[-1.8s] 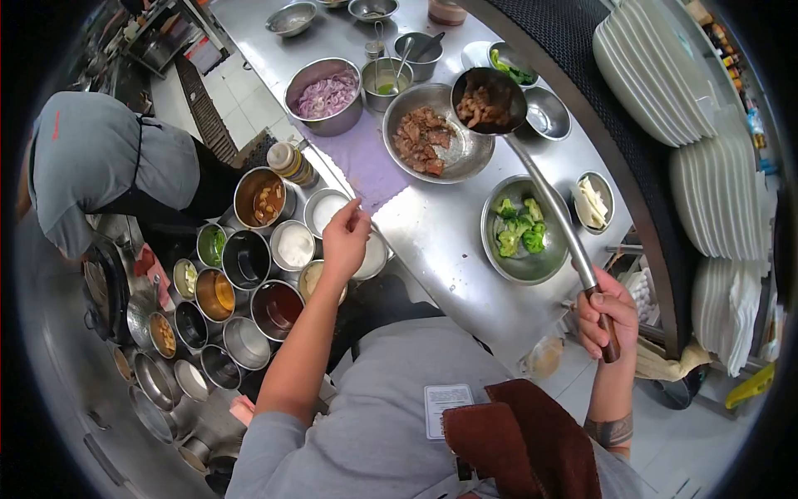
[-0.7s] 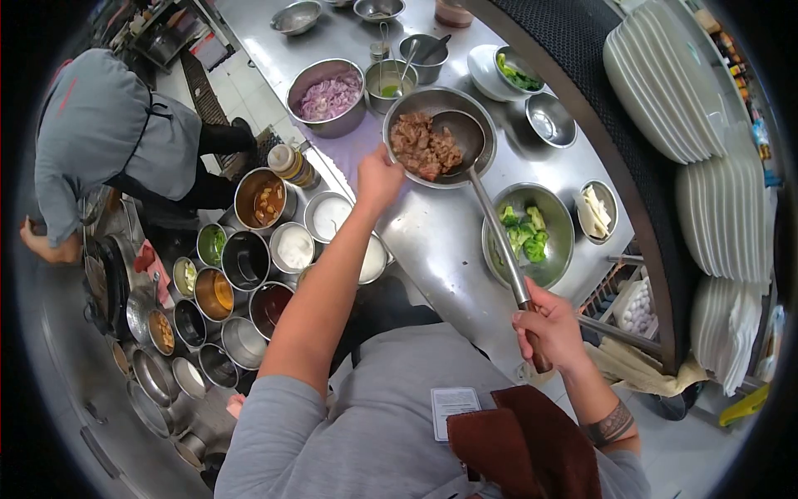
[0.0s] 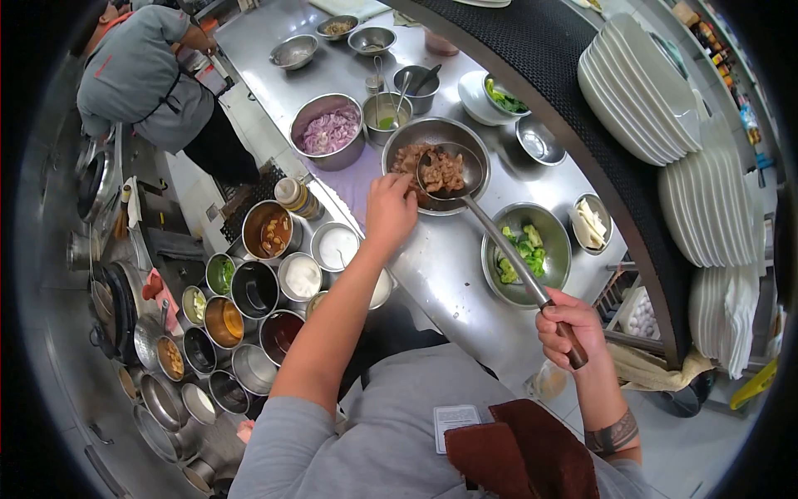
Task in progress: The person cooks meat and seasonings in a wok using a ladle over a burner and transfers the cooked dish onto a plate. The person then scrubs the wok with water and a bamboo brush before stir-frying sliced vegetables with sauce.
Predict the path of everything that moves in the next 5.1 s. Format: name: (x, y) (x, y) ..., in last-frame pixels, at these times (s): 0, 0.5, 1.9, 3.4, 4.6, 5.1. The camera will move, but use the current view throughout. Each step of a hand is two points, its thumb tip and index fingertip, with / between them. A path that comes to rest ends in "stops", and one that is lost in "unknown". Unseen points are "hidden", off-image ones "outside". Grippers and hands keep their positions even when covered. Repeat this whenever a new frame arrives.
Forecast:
long-handled steel ladle: (496, 237) (508, 236) (332, 440) outside (536, 407) (589, 281)
portion of browned meat pieces: (440, 172) (450, 173) (245, 338) outside stops
left hand: (411, 195)/(410, 177) (430, 162)/(428, 151) (185, 362)/(206, 328) outside (384, 475)/(384, 469) (410, 446)/(408, 442)
right hand: (552, 311)/(533, 284) (542, 312)/(527, 287) outside/(441, 463) outside (550, 421)/(532, 414) (616, 292)/(596, 298)

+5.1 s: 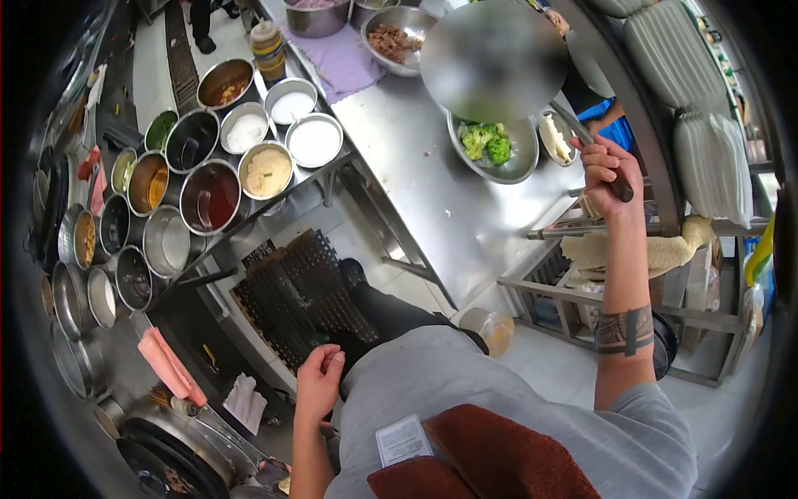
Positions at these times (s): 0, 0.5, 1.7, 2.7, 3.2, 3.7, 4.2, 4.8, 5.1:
long-handled steel ladle: (570, 121) (586, 136) (157, 481) (159, 486) (143, 469) (124, 259) (125, 251) (106, 248) (107, 245)
left hand: (341, 354)/(339, 349) (345, 327)/(341, 323) (257, 469)/(256, 463) outside (225, 487)/(216, 484) (251, 470)/(248, 465) (234, 481)/(229, 476) (224, 480)/(219, 474) (224, 479)/(220, 474)
right hand: (599, 137)/(580, 137) (595, 151)/(586, 150) (173, 446)/(157, 447) (155, 454)/(149, 458) (176, 453)/(153, 450) (184, 301)/(175, 276) (160, 266)/(163, 255) (153, 278)/(154, 264) (153, 275)/(155, 257)

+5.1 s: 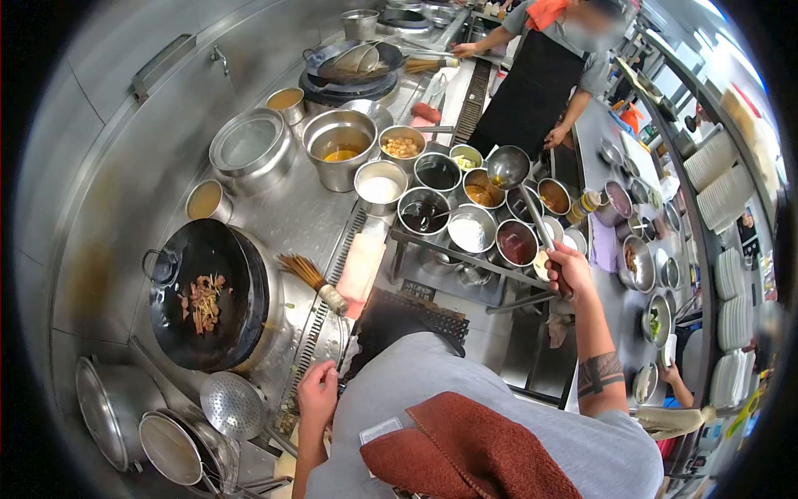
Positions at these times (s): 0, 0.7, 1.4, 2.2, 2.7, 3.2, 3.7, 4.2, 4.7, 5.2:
long-handled steel ladle: (530, 206) (277, 241) (216, 265) (297, 291) (470, 283) (455, 264) (465, 266) (505, 294) (522, 358) (275, 338)
left hand: (333, 371)/(332, 364) (323, 382)/(320, 374) (329, 367)/(323, 361) (405, 443)/(401, 436) (420, 471)/(420, 469) outside (442, 495)/(444, 494) (437, 459)/(440, 459) (427, 470)/(424, 469) (418, 456)/(412, 457)
right hand: (550, 251)/(545, 245) (365, 278)/(347, 257) (271, 240)/(247, 239) (378, 332)/(363, 308) (479, 309)/(478, 312) (458, 265)/(459, 268) (475, 270)/(474, 273) (519, 312)/(520, 316) (587, 353)/(567, 354) (366, 332)/(345, 315)

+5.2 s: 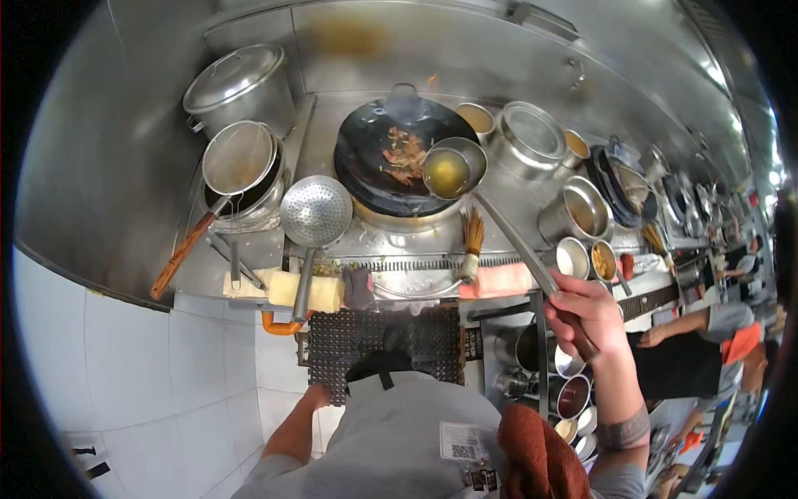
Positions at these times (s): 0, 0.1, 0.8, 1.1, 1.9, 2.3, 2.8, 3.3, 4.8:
long-handled steel ladle: (504, 228) (480, 195) (448, 165) (464, 164) (557, 146) (560, 143) (574, 149) (566, 153) (451, 141)
left hand: (327, 405)/(323, 399) (335, 389)/(331, 384) (334, 397)/(338, 393) (337, 375)/(340, 375) (329, 363)/(333, 367) (348, 376)/(353, 380) (371, 375)/(376, 376) (367, 393)/(369, 393) (305, 377)/(312, 381)
right hand: (559, 294)/(545, 276) (519, 259)/(513, 243) (491, 212)/(484, 193) (485, 206)/(483, 187) (554, 177)/(552, 179) (566, 155)/(568, 159) (595, 169)/(594, 173) (601, 176)/(601, 177) (476, 199)/(474, 177)

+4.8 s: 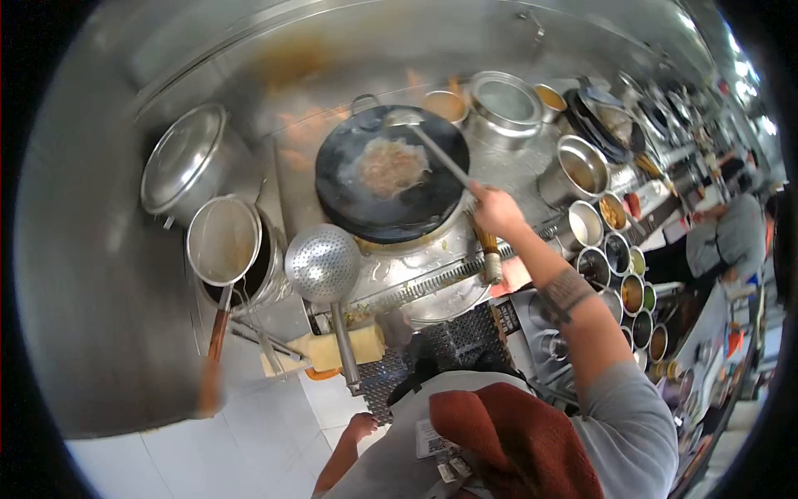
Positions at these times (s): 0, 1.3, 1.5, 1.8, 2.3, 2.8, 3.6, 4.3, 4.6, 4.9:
long-handled steel ladle: (439, 153) (643, 299) (644, 299) (651, 299) (653, 296) (597, 247) (441, 184) (590, 267) (624, 311) (624, 311)
left hand: (371, 417)/(379, 417) (450, 405)/(452, 403) (449, 419)/(450, 417) (447, 414)/(449, 410) (440, 401)/(444, 399) (406, 405)/(403, 400) (380, 423)/(385, 419) (396, 405)/(397, 402) (421, 404)/(423, 400) (451, 407)/(449, 409)
right hand: (484, 208)/(474, 184) (637, 344)/(638, 332) (638, 344)/(637, 332) (648, 345)/(644, 333) (651, 343)/(647, 330) (618, 321)/(612, 303) (480, 218)/(469, 207) (588, 347)/(589, 321) (618, 378)/(621, 361) (626, 367)/(630, 350)

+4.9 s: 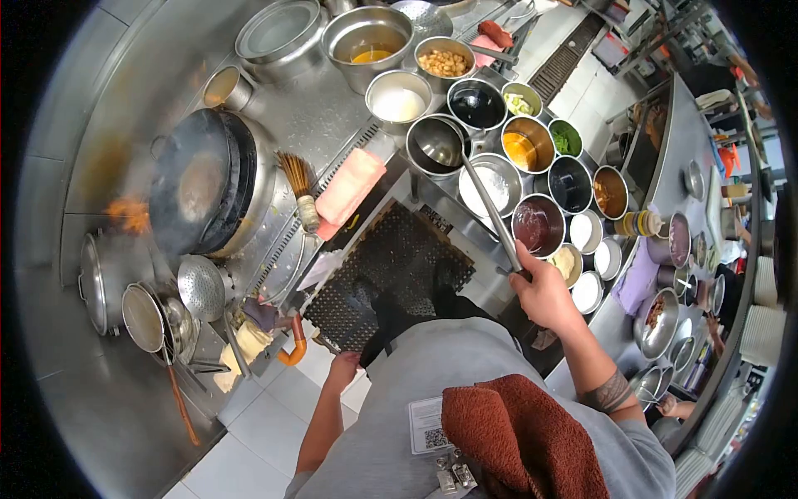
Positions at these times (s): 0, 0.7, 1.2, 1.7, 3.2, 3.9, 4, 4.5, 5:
long-handled steel ladle: (480, 191) (498, 204) (392, 173) (183, 200) (552, 233) (609, 249) (614, 243) (593, 257) (193, 179)
left hand: (359, 360)/(363, 361) (352, 373)/(358, 371) (347, 368)/(350, 363) (345, 394)/(347, 391) (333, 349)/(334, 345) (363, 347)/(367, 344) (355, 358)/(356, 353) (346, 345)/(347, 345) (324, 376)/(323, 375)
right hand: (515, 278)/(521, 243) (535, 291)/(530, 261) (485, 287)/(469, 250) (219, 218)/(218, 200) (547, 346)/(549, 310) (597, 331)/(610, 307) (598, 334)/(614, 309) (586, 329)/(582, 332) (247, 203)/(237, 179)

